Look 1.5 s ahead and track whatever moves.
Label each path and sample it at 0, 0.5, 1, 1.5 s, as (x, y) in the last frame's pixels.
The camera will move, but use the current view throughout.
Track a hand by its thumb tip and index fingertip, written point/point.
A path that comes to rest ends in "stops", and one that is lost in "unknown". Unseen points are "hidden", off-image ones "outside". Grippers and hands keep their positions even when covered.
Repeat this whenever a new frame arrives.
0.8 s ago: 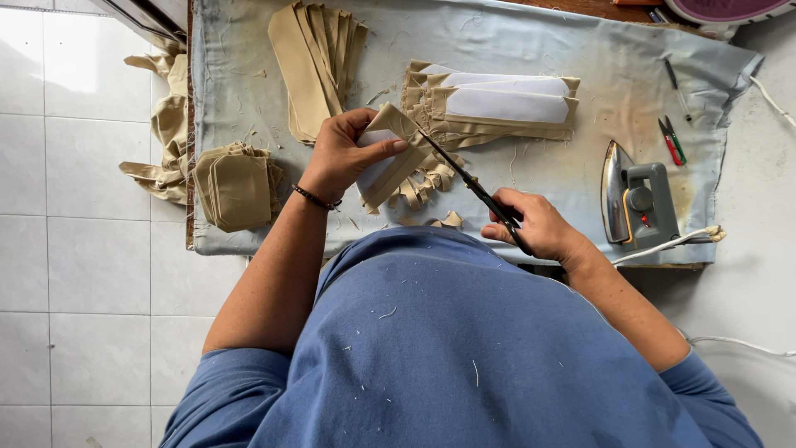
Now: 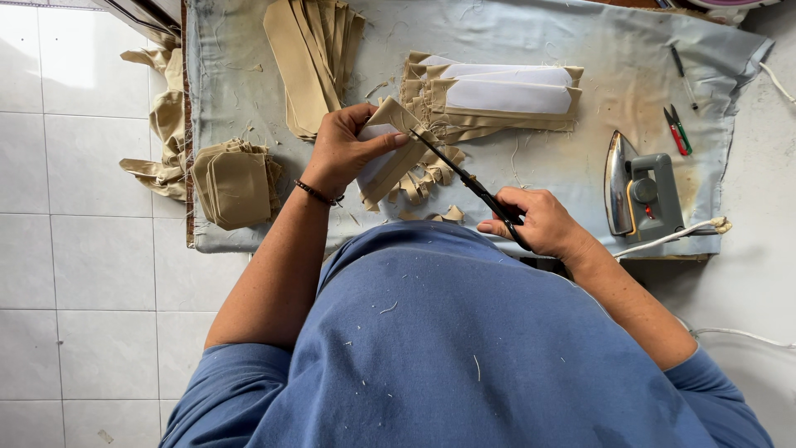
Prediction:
left hand: (408, 148)/(395, 133) (404, 150)/(392, 135) (411, 156)/(399, 142) (416, 162)/(405, 149)

